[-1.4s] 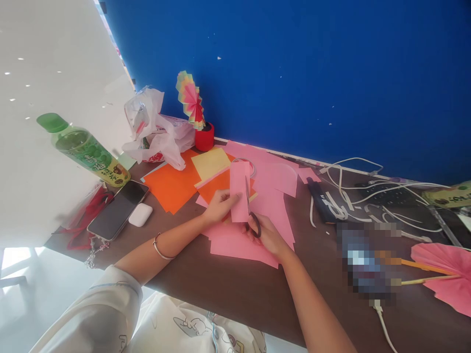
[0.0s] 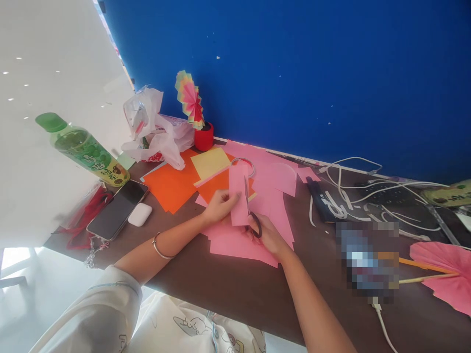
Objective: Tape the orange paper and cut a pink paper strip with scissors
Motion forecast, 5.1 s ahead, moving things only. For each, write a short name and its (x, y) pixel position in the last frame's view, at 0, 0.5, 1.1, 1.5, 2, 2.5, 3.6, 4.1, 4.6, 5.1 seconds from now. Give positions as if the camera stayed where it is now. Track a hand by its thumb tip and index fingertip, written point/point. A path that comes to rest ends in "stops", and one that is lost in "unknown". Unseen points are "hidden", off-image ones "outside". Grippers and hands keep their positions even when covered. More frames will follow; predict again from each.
folded pink paper piece: (238, 195) (238, 195) (240, 197) (240, 198) (240, 200) (241, 202) (240, 201) (239, 200) (242, 206) (241, 205)
right hand: (247, 213)/(246, 226) (246, 214)/(245, 226) (250, 214)/(242, 225) (248, 213)/(243, 224) (248, 214)/(248, 228) (248, 214)/(249, 230) (244, 216)/(246, 225) (243, 217)/(248, 226) (247, 216)/(238, 220) (244, 216)/(247, 225)

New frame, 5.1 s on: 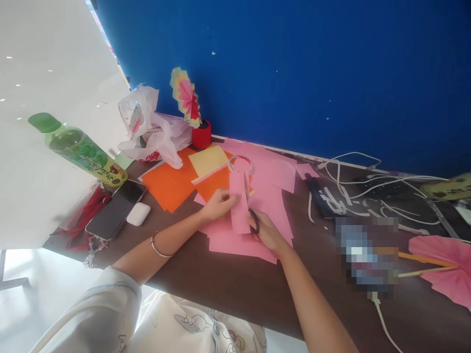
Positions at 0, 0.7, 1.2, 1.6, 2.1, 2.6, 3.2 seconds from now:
right hand: (243, 214)/(246, 223) (244, 213)/(238, 217) (243, 213)/(246, 221) (242, 215)/(248, 223) (241, 215)/(243, 223) (244, 214)/(237, 220) (245, 213)/(236, 217)

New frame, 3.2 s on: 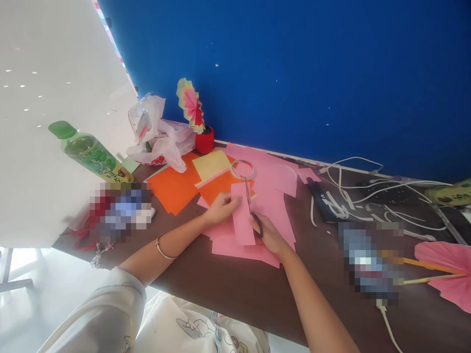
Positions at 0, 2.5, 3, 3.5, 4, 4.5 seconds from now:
left hand: (244, 196)/(232, 210) (245, 200)/(233, 211) (245, 202)/(233, 212) (245, 202)/(237, 214) (246, 205)/(238, 217) (244, 204)/(235, 214)

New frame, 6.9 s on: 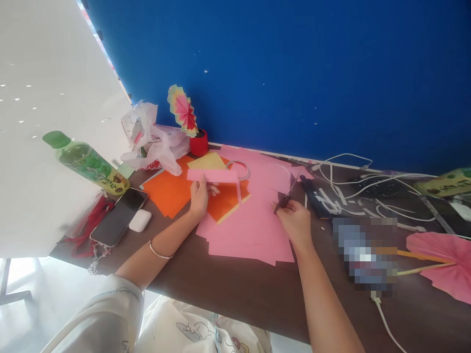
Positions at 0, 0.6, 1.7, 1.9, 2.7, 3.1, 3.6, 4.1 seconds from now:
folded pink paper piece: (211, 176) (190, 164) stops
narrow pink paper strip: (239, 192) (239, 192) (239, 194) (238, 201) stops
white tape roll: (237, 171) (237, 171) (237, 171) (237, 171) (240, 165) (251, 193) (256, 207) (257, 205)
left hand: (204, 172)/(211, 182) (210, 186)/(217, 181) (223, 196)/(227, 190) (219, 188)/(226, 181) (240, 177)/(242, 178) (240, 192)/(246, 198) (251, 223)/(257, 213) (248, 212)/(258, 213)
right hand: (271, 204)/(278, 202) (282, 202)/(292, 199) (261, 211)/(249, 207) (262, 212)/(250, 211) (261, 213)/(250, 212) (257, 205)/(265, 191) (262, 202)/(260, 202) (263, 201)/(262, 200)

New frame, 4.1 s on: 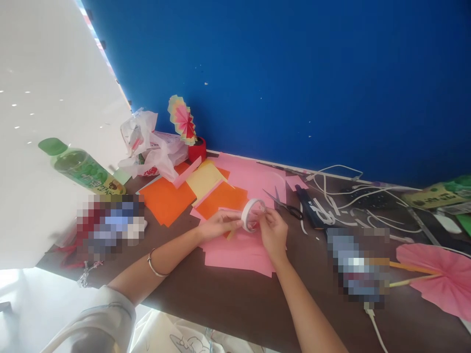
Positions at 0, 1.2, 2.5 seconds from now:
narrow pink paper strip: (237, 214) (259, 211) (252, 218)
white tape roll: (254, 216) (240, 214) (240, 207)
left hand: (244, 223)/(254, 223) (232, 205)/(234, 220) (241, 224)/(246, 216)
right hand: (259, 211)/(259, 210) (260, 216)/(266, 203) (259, 224)/(254, 224)

